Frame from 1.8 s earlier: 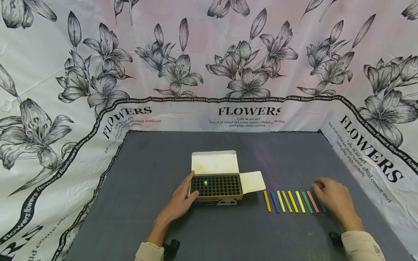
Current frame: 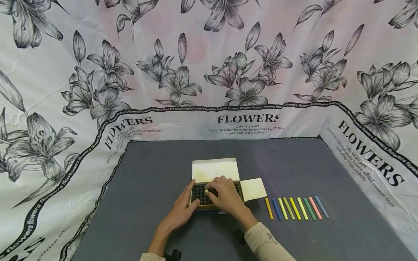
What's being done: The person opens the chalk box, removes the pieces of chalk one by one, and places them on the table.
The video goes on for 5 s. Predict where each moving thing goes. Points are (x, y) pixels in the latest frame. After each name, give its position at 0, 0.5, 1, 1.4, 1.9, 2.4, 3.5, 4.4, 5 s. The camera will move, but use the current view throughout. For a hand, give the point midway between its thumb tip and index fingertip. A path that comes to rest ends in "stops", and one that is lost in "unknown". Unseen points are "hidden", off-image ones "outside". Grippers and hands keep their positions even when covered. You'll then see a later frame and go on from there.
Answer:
pale yellow-green chalk stick: (206, 191) (207, 192) (206, 191) (207, 189) (208, 188) (222, 181) (290, 183) (329, 203) (330, 210)
right hand: (208, 190) (209, 190) (208, 188) (208, 187) (211, 185) (227, 176) (296, 176) (328, 189) (324, 194)

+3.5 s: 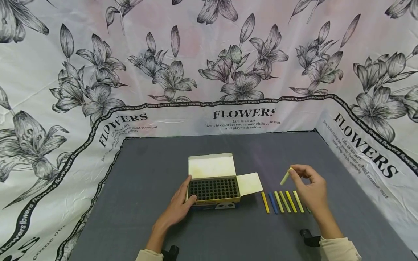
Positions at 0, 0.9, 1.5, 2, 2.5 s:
pale yellow-green chalk stick: (285, 177) (324, 195) (325, 202) stops
right hand: (292, 170) (323, 182) (319, 187) stops

